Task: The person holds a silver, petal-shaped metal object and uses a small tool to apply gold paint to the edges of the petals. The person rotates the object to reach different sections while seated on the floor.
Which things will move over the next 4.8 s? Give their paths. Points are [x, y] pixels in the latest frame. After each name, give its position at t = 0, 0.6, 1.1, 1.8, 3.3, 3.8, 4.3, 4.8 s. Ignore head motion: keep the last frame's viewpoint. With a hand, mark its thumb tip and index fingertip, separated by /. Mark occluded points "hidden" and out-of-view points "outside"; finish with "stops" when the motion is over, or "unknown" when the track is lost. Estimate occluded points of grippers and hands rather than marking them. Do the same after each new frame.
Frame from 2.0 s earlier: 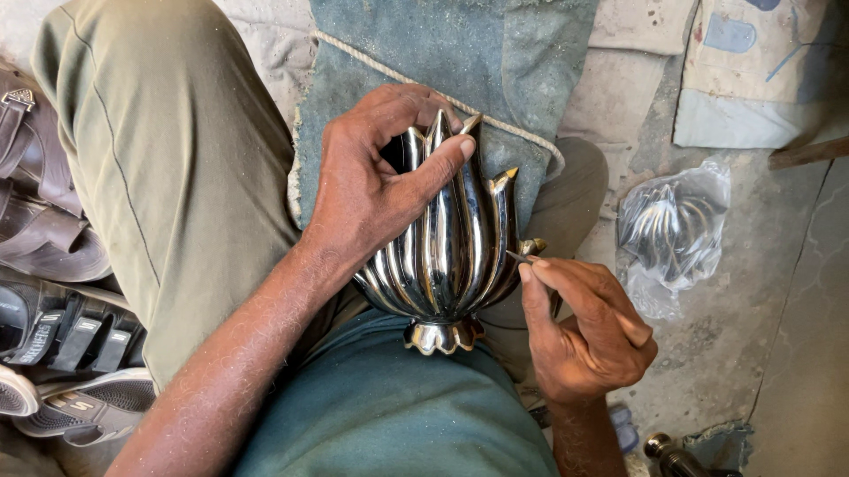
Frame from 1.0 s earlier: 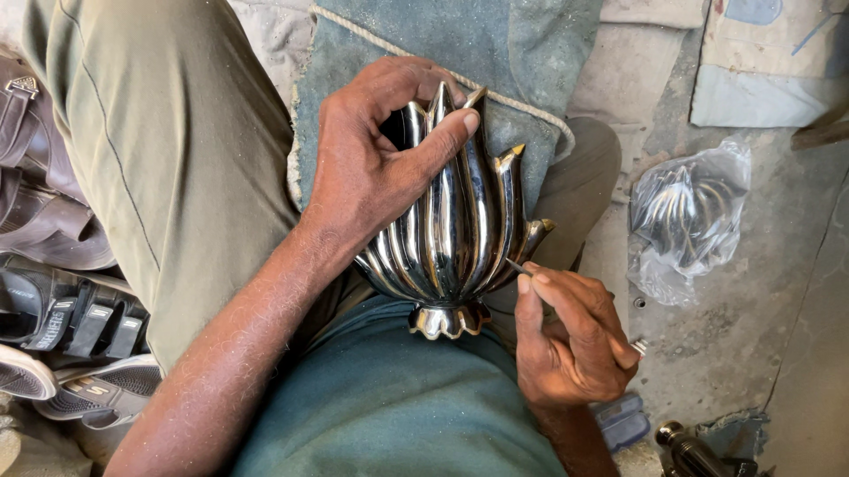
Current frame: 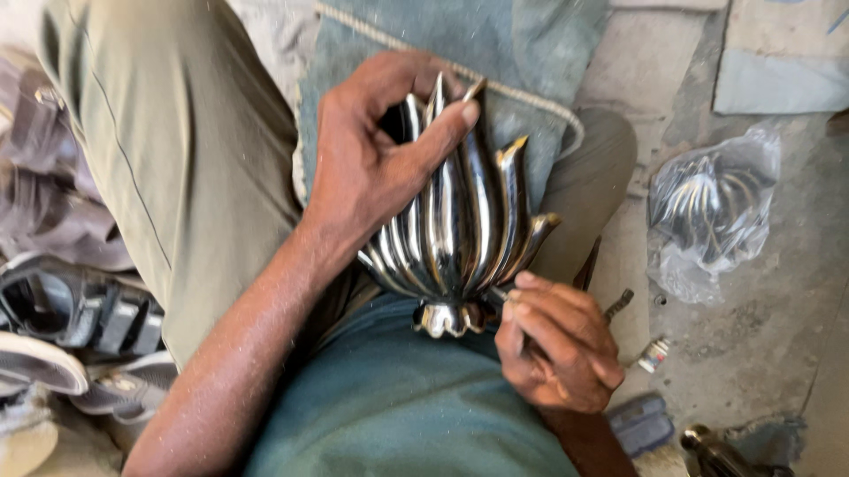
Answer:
silver petal-shaped metal ornament: [448, 212] [445, 217] [448, 221] [437, 248] [442, 246] [452, 247] stops
small thin metal tool: [511, 301] [544, 188] [546, 177] [519, 210] [512, 216] [527, 211] [525, 207] [519, 206]
left hand: [464, 114]/[446, 97] [455, 104]/[436, 104] [466, 106]/[444, 99] [421, 169]/[401, 164] [421, 174]/[410, 166] [438, 171]/[417, 172] [445, 174]/[425, 174] [448, 173]/[428, 176]
right hand: [513, 307]/[521, 302] [544, 191]/[558, 182] [549, 181]/[563, 165] [518, 212]/[530, 198] [516, 223]/[531, 212] [534, 219]/[548, 207] [531, 218]/[545, 203] [524, 216]/[537, 201]

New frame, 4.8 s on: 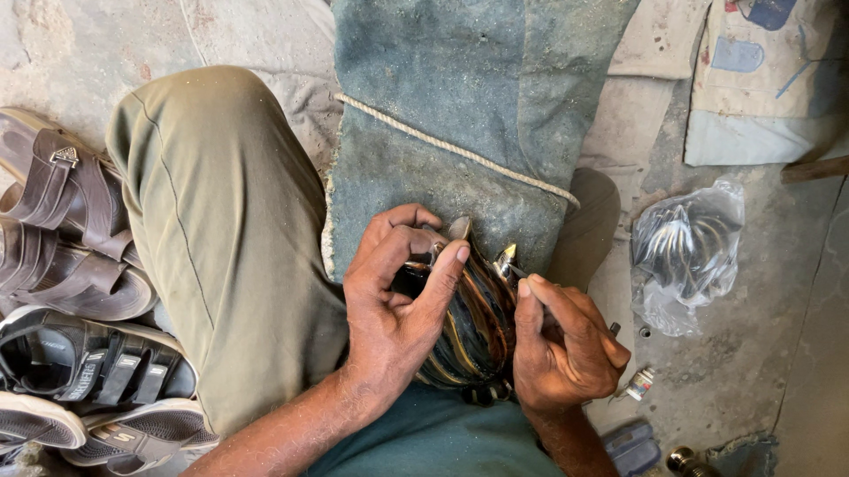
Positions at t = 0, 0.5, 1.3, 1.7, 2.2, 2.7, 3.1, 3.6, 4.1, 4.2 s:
silver petal-shaped metal ornament: [470, 318] [467, 319] [472, 313] [455, 271] stops
small thin metal tool: [523, 276] [519, 273] [569, 290] [564, 290] [561, 299] [551, 277] [546, 275] [543, 286] [539, 304] [537, 309]
left hand: [462, 252]/[444, 252] [464, 249]/[445, 253] [458, 235]/[433, 231] [416, 161]/[414, 153] [404, 164]/[409, 157] [417, 164]/[415, 162] stops
right hand: [527, 283]/[539, 273] [523, 283]/[536, 271] [575, 299]/[590, 292] [551, 295]/[593, 275] [544, 300]/[586, 283] [549, 288]/[575, 275] [547, 287]/[574, 271] [544, 296]/[571, 289] [540, 312]/[567, 308] [539, 316]/[566, 313]

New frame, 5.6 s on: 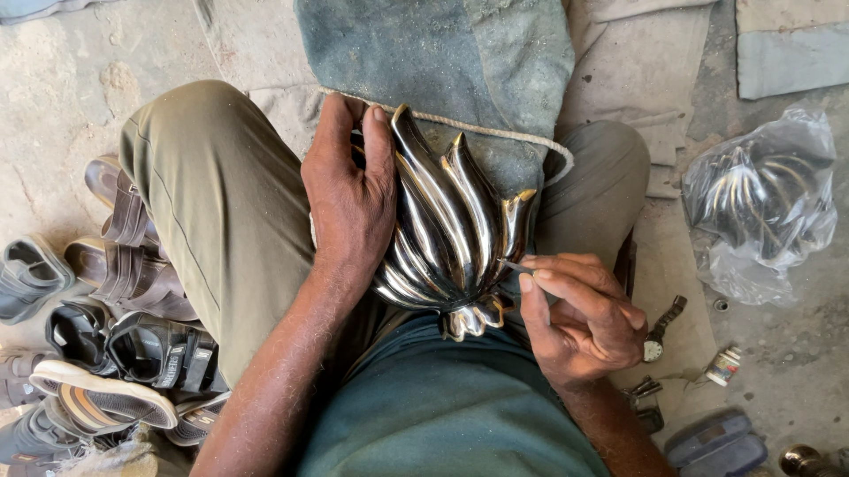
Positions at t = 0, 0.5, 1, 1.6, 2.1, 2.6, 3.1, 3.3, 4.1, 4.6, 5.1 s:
small thin metal tool: [525, 270] [527, 268] [521, 282] [540, 237] [534, 215] [532, 216] [534, 233] [532, 242] [538, 259] [534, 266] [530, 279]
left hand: [377, 109]/[377, 117] [376, 110]/[373, 127] [378, 109]/[373, 124] [377, 111]/[378, 112] [390, 124]/[385, 137] [389, 123]/[384, 137] [389, 120]/[380, 134] [389, 118]/[380, 133] [393, 110]/[378, 124] stops
right hand: [526, 274]/[546, 271] [529, 272]/[548, 268] [528, 283]/[545, 283] [547, 245]/[565, 236] [537, 228]/[557, 211] [536, 227]/[554, 210] [540, 241]/[560, 230] [541, 252]/[560, 238] [548, 267]/[569, 259] [543, 274]/[561, 270] [540, 285]/[557, 284]

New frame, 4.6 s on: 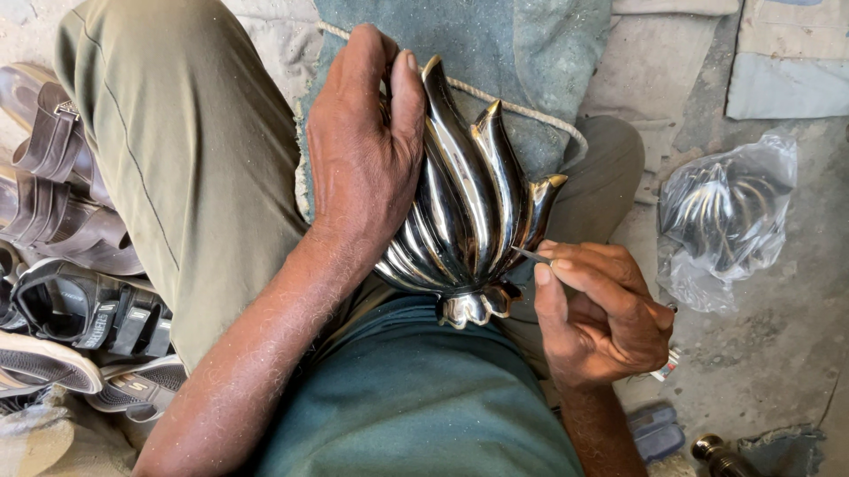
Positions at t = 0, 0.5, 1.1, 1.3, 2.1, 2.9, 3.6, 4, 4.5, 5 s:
small thin metal tool: [536, 257] [529, 270] [565, 219] [573, 217] [573, 192] [556, 213] [542, 246] [533, 261] [560, 238] [555, 243]
left hand: [410, 60]/[388, 78] [410, 61]/[388, 72] [401, 71]/[381, 83] [436, 98]/[387, 104] [461, 112]/[420, 74] [447, 100]/[403, 103] [439, 100]/[399, 103] [432, 96]/[392, 102] [458, 96]/[415, 91] [530, 122]/[490, 87]
right hand: [542, 265]/[566, 264] [538, 277]/[559, 278] [564, 228]/[591, 217] [569, 219]/[597, 212] [563, 194]/[576, 176] [560, 218]/[577, 212] [547, 249]/[562, 247] [536, 259]/[549, 264] [570, 238]/[584, 240] [558, 243]/[574, 233]

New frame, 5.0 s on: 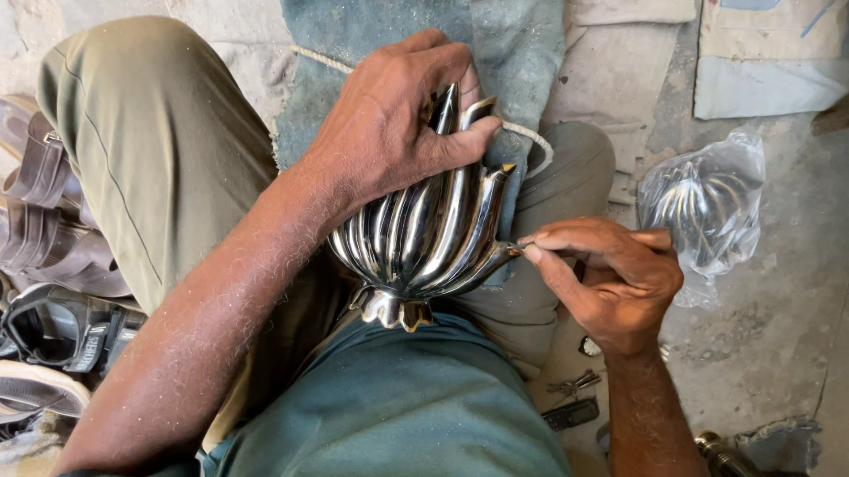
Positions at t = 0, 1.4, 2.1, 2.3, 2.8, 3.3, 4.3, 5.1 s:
silver petal-shaped metal ornament: [419, 223] [419, 221] [401, 219] [400, 218] [399, 220] [399, 219] [417, 209] [433, 215]
small thin metal tool: [528, 246] [530, 255] [511, 204] [512, 200] [508, 207] [503, 230] [499, 260] [552, 195]
left hand: [496, 132]/[457, 100] [493, 129]/[453, 105] [373, 111]/[344, 115] [374, 111]/[342, 118] [371, 109]/[339, 119] [371, 107]/[338, 120] [391, 97]/[353, 110] [425, 112]/[378, 105]
right hand: [532, 246]/[545, 236] [546, 264]/[556, 256] [519, 209]/[531, 203] [521, 205]/[532, 195] [513, 208]/[523, 205] [511, 232]/[520, 230] [506, 262]/[519, 259] [541, 194]/[552, 180]

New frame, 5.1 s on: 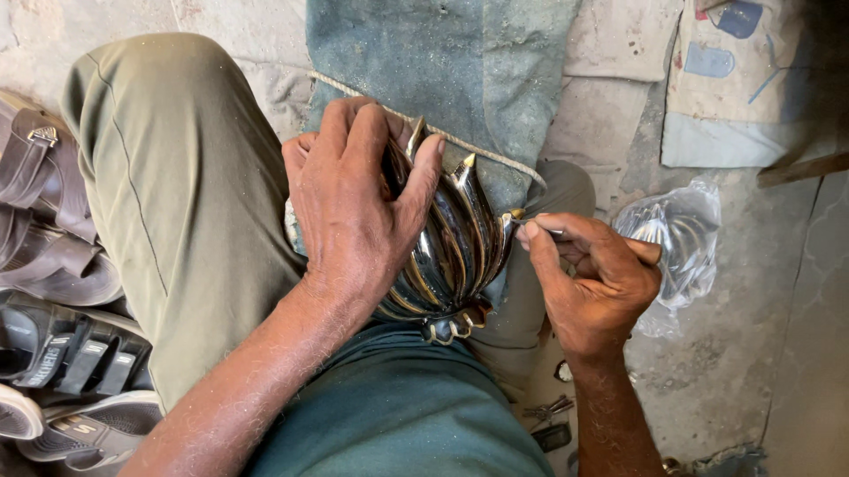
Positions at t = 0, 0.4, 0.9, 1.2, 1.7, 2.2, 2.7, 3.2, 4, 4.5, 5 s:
silver petal-shaped metal ornament: [438, 241] [437, 239] [434, 238] [429, 237] [423, 237] [419, 231] [396, 294] [398, 309] stops
small thin metal tool: [544, 229] [541, 227] [523, 235] [518, 244] [508, 260] [501, 279] [483, 257] [472, 275] [468, 269] [465, 270] [461, 272]
left hand: [437, 147]/[395, 137] [437, 145]/[395, 142] [430, 141]/[389, 138] [421, 138]/[383, 141] [415, 132]/[378, 139] [402, 134]/[364, 145] [341, 281]/[329, 255] [336, 303]/[329, 296] [336, 305]/[331, 298] [336, 301]/[334, 294] [339, 301]/[337, 292]
right hand: [534, 228]/[545, 215] [532, 226]/[547, 214] [526, 238]/[540, 233] [522, 247]/[537, 245] [512, 264]/[526, 262] [507, 284]/[524, 278] [488, 257]/[494, 246] [477, 283]/[488, 273] [474, 276]/[485, 266] [472, 281]/[482, 271] [467, 282]/[477, 274]

